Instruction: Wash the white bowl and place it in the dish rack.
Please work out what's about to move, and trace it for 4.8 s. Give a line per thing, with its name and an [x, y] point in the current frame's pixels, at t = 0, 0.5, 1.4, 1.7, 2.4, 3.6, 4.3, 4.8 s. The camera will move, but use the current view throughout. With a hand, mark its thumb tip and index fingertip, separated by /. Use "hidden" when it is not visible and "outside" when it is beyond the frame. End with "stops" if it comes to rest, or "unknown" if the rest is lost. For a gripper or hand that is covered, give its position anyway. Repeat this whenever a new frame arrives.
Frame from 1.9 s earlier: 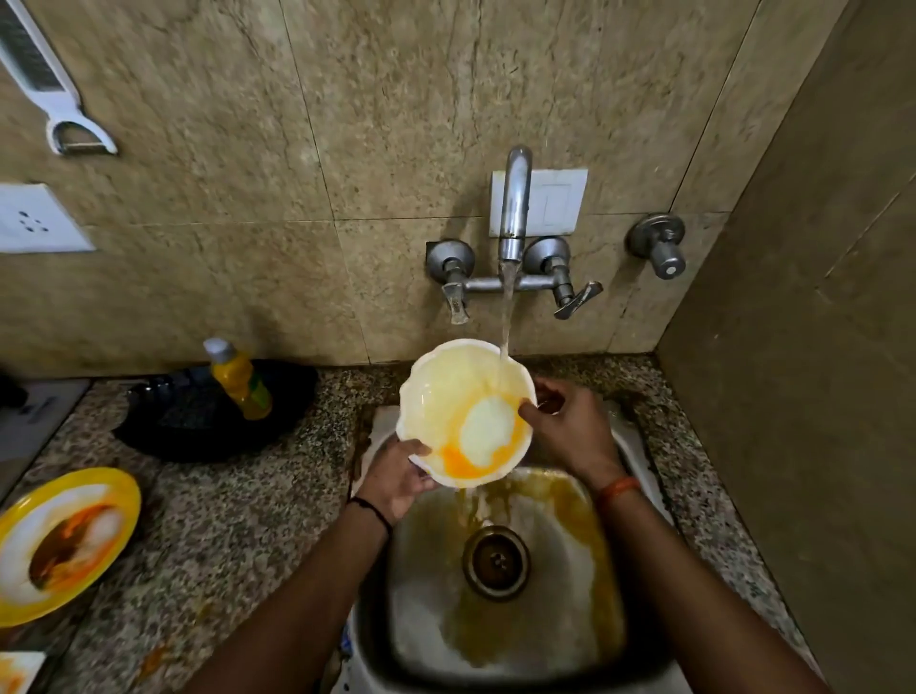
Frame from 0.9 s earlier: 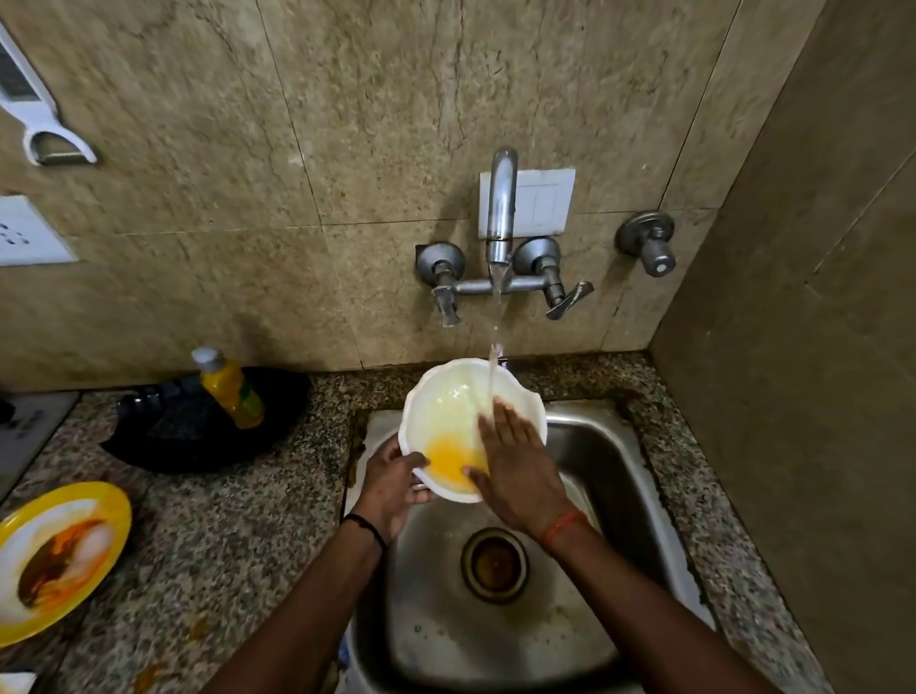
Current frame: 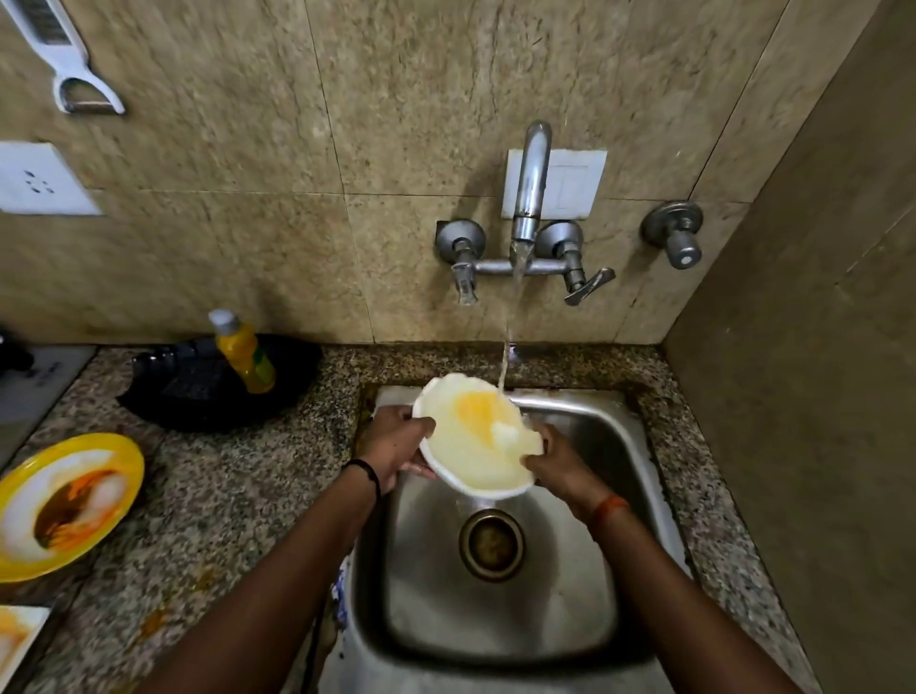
white scalloped bowl: [477, 436] [471, 415] [484, 432] [478, 414] [503, 431] [476, 407] [514, 426] [509, 446]
left hand: [430, 430]/[436, 416] [422, 437]/[419, 400] [434, 423]/[449, 390] [427, 428]/[427, 390] [450, 435]/[458, 412] [432, 445]/[426, 409] [460, 464]/[465, 432] [458, 471]/[466, 447]
right hand: [524, 460]/[519, 425] [533, 426]/[529, 404] [529, 478]/[527, 460] [537, 438]/[534, 417] [548, 452]/[568, 416] [474, 508]/[464, 457] [479, 436]/[463, 431] [471, 458]/[446, 432]

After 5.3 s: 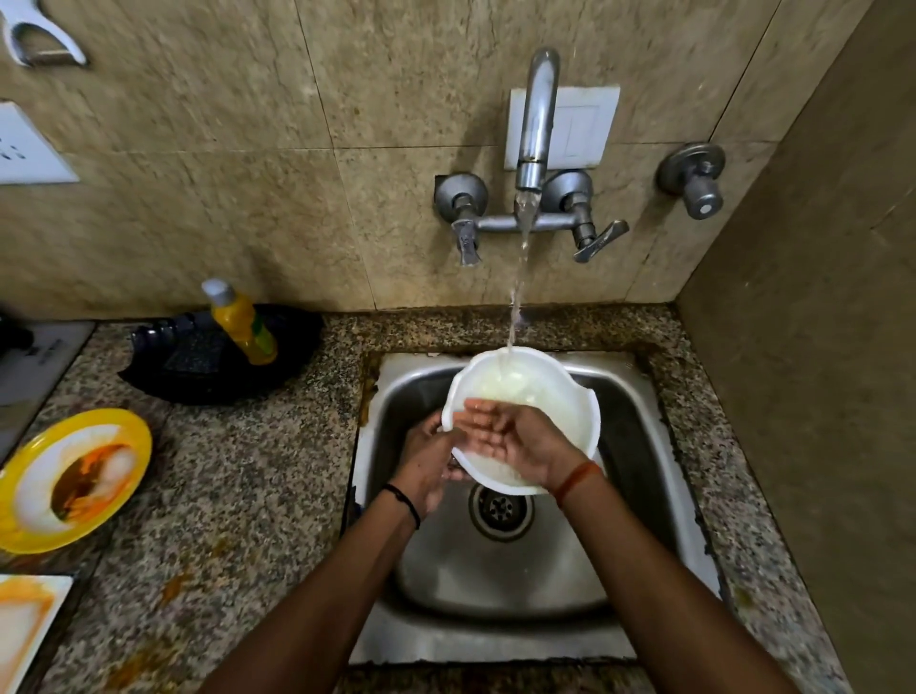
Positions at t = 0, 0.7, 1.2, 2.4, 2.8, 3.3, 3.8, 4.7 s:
white scalloped bowl: [521, 415] [513, 410] [488, 392] [532, 373] [532, 372] [520, 385] stops
left hand: [468, 442]/[475, 415] [464, 434]/[471, 406] [444, 418]/[451, 400] [524, 335]/[510, 316] [548, 375]/[548, 335] [504, 375]/[492, 341] [521, 365]/[503, 338] [512, 369]/[497, 344]
right hand: [493, 420]/[465, 408] [527, 376]/[523, 378] [495, 434]/[505, 412] [566, 368]/[548, 356] [574, 368]/[552, 356] [554, 382]/[538, 368] stops

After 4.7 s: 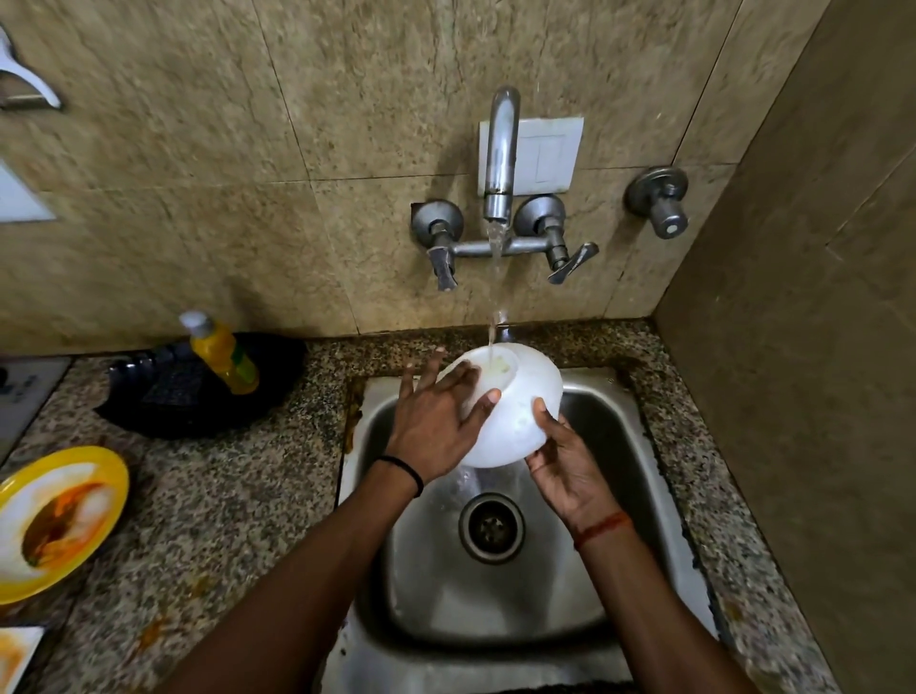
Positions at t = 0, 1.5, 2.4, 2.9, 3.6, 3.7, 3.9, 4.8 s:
white scalloped bowl: [501, 405] [481, 423] [465, 404] [468, 419] [486, 408] [485, 409] [487, 399] [496, 382]
left hand: [491, 391]/[477, 366] [429, 415]/[435, 391] [434, 437]/[435, 421] [430, 436]/[426, 427] [456, 429]/[467, 440] [435, 406]/[460, 423] [401, 386]/[450, 406] [507, 344]/[490, 330]
right hand: [532, 399]/[518, 385] [497, 395]/[485, 386] [503, 392]/[492, 375] [532, 411]/[548, 376] [530, 398]/[531, 393] [535, 405]/[525, 389] [546, 406]/[531, 378] [562, 364]/[580, 331]

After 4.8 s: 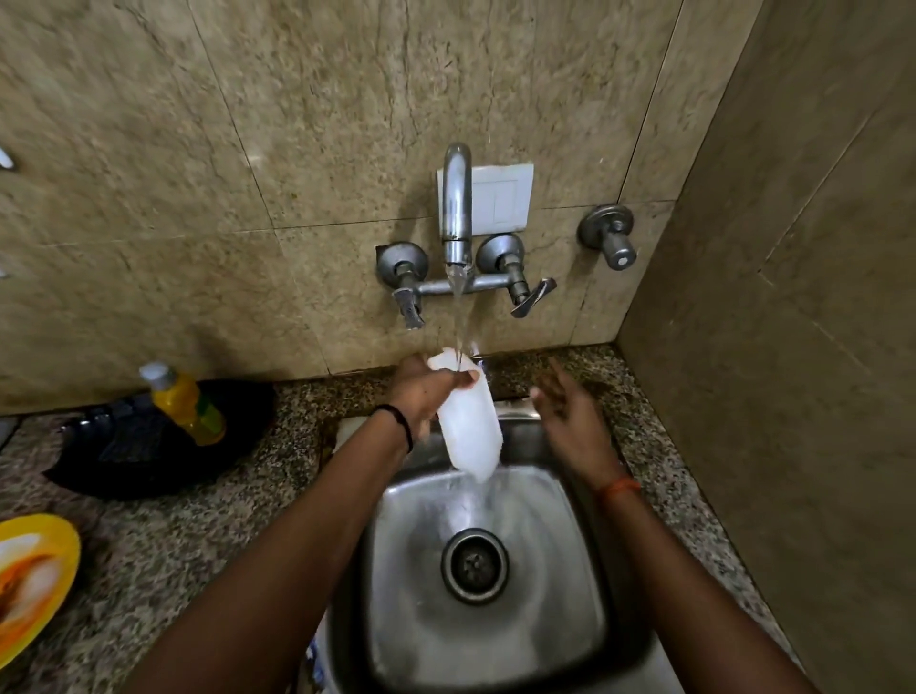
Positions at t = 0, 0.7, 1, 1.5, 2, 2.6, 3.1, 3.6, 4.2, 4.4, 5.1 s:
white scalloped bowl: [468, 416] [468, 426] [452, 453] [460, 442] [462, 444] [473, 425] [463, 421] [479, 422] [501, 488] [474, 519] [379, 496]
left hand: [477, 377]/[460, 364] [492, 424]/[483, 375] [477, 448]/[466, 386] [472, 441]/[456, 413] [484, 449]/[493, 400] [488, 427]/[498, 377] [482, 421]/[491, 372] [469, 435]/[493, 397] [423, 398]/[472, 444] [450, 414]/[466, 422] [339, 390]/[370, 387]
right hand: [531, 394]/[547, 360] [509, 317]/[482, 325] [428, 368]/[410, 359] [437, 335]/[424, 350] [523, 321]/[523, 316] [515, 304]/[506, 309] [518, 304]/[531, 288] [496, 399]/[483, 422] [559, 468]/[544, 405] [558, 502]/[513, 431] [509, 462]/[480, 443]

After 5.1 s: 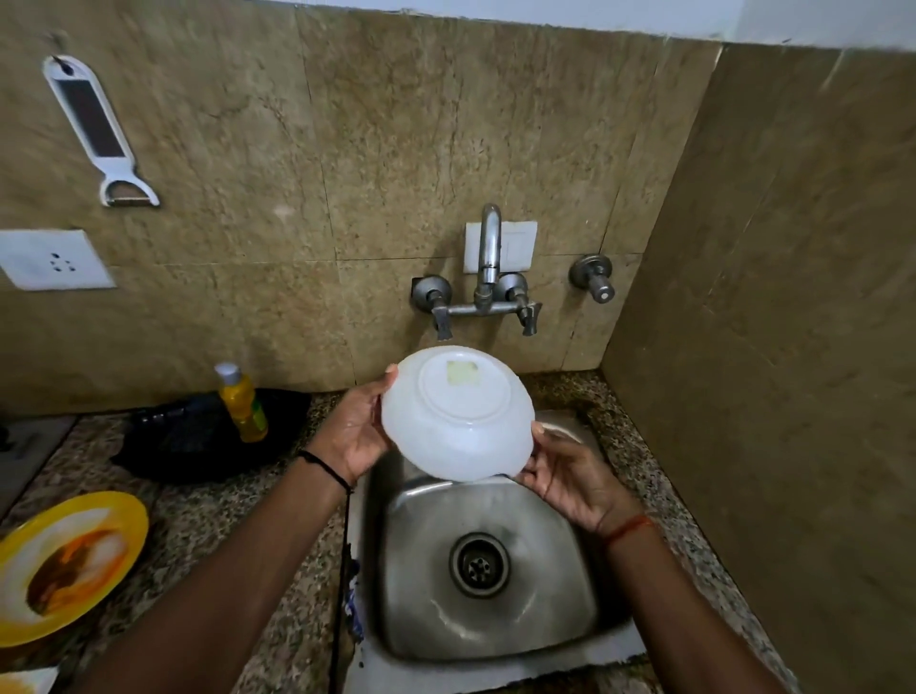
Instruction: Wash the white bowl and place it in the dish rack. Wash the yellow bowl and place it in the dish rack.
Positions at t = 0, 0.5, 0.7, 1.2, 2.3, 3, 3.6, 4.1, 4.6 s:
white scalloped bowl: [458, 412] [289, 444] [157, 444] outside outside outside outside stops
yellow bowl: [64, 567] [64, 567] [64, 567] [64, 567] [64, 567] [64, 567] [64, 567] [84, 560] [153, 504]
left hand: [402, 371]/[423, 370] [226, 433]/[240, 441] [85, 434]/[90, 447] outside outside outside outside outside [49, 540]/[42, 546]
right hand: [526, 428]/[502, 417] [353, 416]/[332, 406] [236, 414]/[206, 404] outside outside outside outside [119, 582]/[117, 582] [186, 529]/[180, 526]

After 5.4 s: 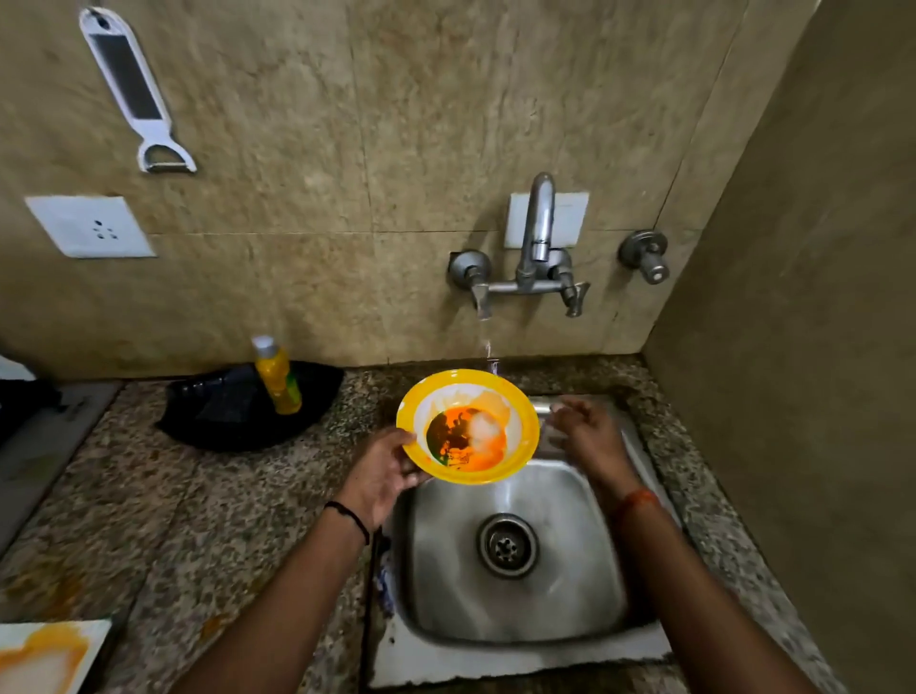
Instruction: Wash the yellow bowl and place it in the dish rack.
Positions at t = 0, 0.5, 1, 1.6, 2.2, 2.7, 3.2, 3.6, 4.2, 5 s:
yellow bowl: [468, 426] [501, 412] [494, 401] [505, 402] [501, 408] [519, 421] [521, 428] [508, 429] [523, 453] [505, 446]
left hand: [416, 439]/[421, 429] [454, 419]/[461, 411] [449, 409]/[450, 399] [461, 415]/[462, 405] [459, 422]/[465, 400] [479, 434]/[484, 418] [474, 436]/[485, 420] [464, 429]/[470, 413] [477, 444]/[486, 431] [459, 424]/[466, 409]
right hand: [554, 411]/[557, 403] [567, 298]/[582, 309] [572, 301]/[569, 314] [484, 452]/[492, 415] [500, 472]/[502, 437] [518, 429]/[514, 397] [503, 443]/[505, 410] [494, 454]/[492, 441] [529, 429]/[530, 387] [545, 439]/[539, 412]

